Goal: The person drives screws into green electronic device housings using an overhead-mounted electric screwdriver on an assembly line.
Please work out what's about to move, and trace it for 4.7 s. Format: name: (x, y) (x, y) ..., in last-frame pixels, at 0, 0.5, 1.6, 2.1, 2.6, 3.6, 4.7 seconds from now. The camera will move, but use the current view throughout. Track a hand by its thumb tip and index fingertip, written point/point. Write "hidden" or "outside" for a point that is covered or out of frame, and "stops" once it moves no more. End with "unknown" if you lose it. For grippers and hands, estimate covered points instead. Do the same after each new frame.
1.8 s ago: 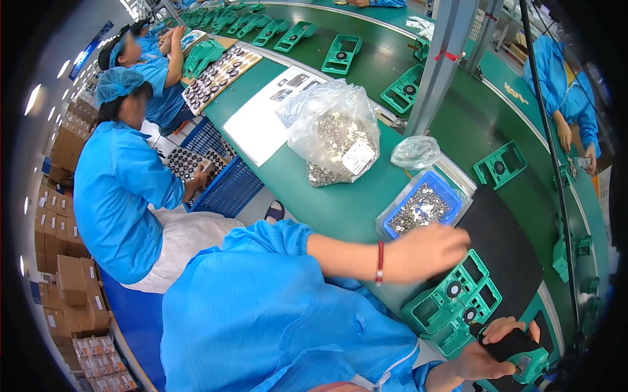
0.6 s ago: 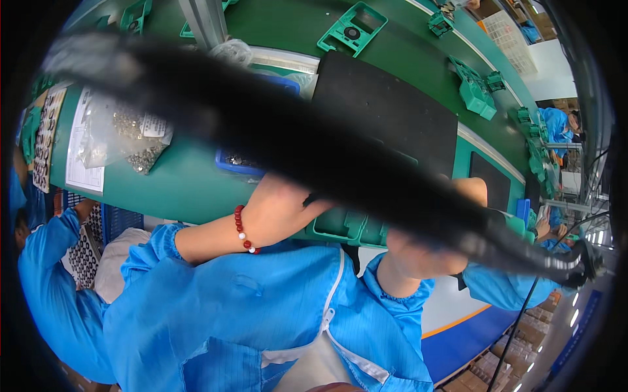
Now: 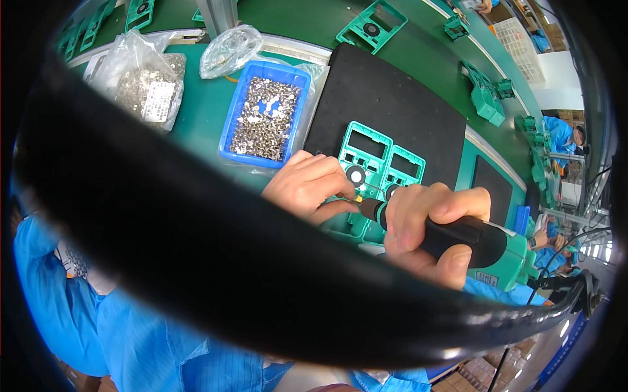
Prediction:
green and black electric screwdriver: (476, 245) (467, 240) (426, 166) (495, 230) (505, 262) (498, 273) (477, 272)
left hand: (342, 209)/(349, 196) (348, 209)/(352, 196) (335, 227)/(330, 199) (325, 208)/(336, 187) (269, 117)/(265, 115) (355, 215)/(358, 207) (352, 222)/(360, 212)
right hand: (461, 288)/(448, 210) (452, 264)/(434, 203) (381, 153)/(383, 142) (489, 218)/(483, 177) (500, 247)/(494, 223) (441, 297)/(471, 236) (397, 290)/(443, 231)

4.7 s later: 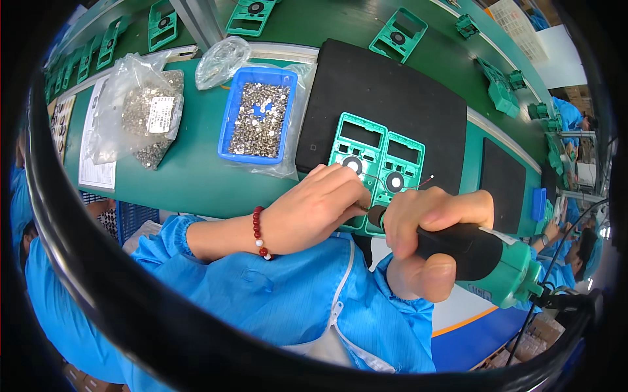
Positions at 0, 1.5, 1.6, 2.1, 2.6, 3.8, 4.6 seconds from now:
green and black electric screwdriver: (479, 257) (503, 187) (506, 190) (471, 187) (461, 185) (473, 188) (490, 237)
left hand: (357, 217)/(362, 206) (258, 132)/(261, 114) (259, 139)/(260, 125) (266, 116)/(256, 107) (365, 244)/(364, 231) (379, 222)/(385, 212) (375, 210)/(376, 195)
right hand: (394, 280)/(437, 215) (479, 194)/(489, 133) (480, 180)/(493, 138) (428, 165)/(442, 151) (399, 166)/(427, 152) (414, 161)/(445, 148) (450, 236)/(458, 193)

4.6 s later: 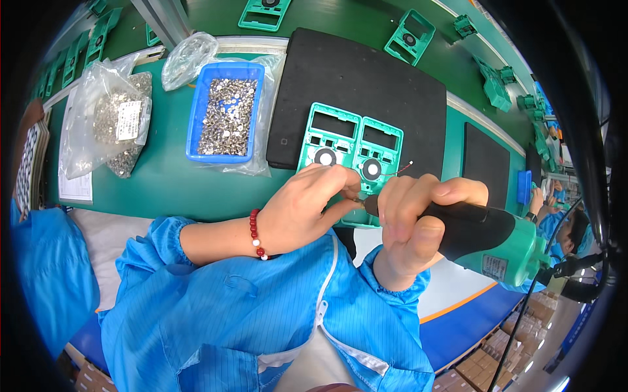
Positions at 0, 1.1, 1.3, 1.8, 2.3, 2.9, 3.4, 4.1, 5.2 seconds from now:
green and black electric screwdriver: (476, 235) (471, 176) (466, 170) (462, 168) (454, 158) (490, 219) (482, 205) (479, 235) (486, 258)
left hand: (352, 206)/(351, 190) (360, 233)/(369, 184) (360, 231)/(368, 184) (360, 232)/(368, 185) (361, 229)/(370, 182) (231, 128)/(234, 111) (249, 120)/(249, 114) (351, 206)/(356, 198) (357, 219)/(358, 206)
right hand: (430, 235)/(438, 186) (439, 149)/(449, 139) (435, 145)/(441, 135) (426, 142)/(435, 136) (405, 135)/(423, 133) (468, 190)/(477, 176) (461, 180)/(466, 167) (460, 218)/(458, 184) (446, 245)/(453, 198)

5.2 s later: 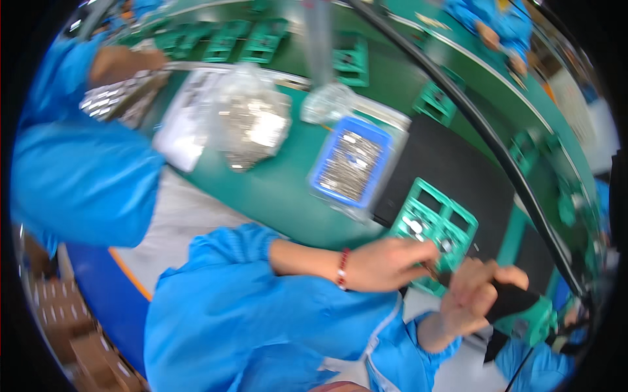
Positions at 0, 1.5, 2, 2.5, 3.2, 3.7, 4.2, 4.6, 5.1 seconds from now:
green and black electric screwdriver: (512, 309) (508, 309) (508, 299) (515, 300) (509, 305) (519, 299) (529, 293) (515, 278) (511, 273)
left hand: (426, 277)/(431, 267) (427, 279)/(432, 271) (430, 278)/(437, 268) (436, 278)/(443, 265) (433, 279)/(442, 268) (432, 277)/(447, 260) (421, 275)/(426, 266) (417, 282)/(432, 257) (414, 291)/(423, 261)

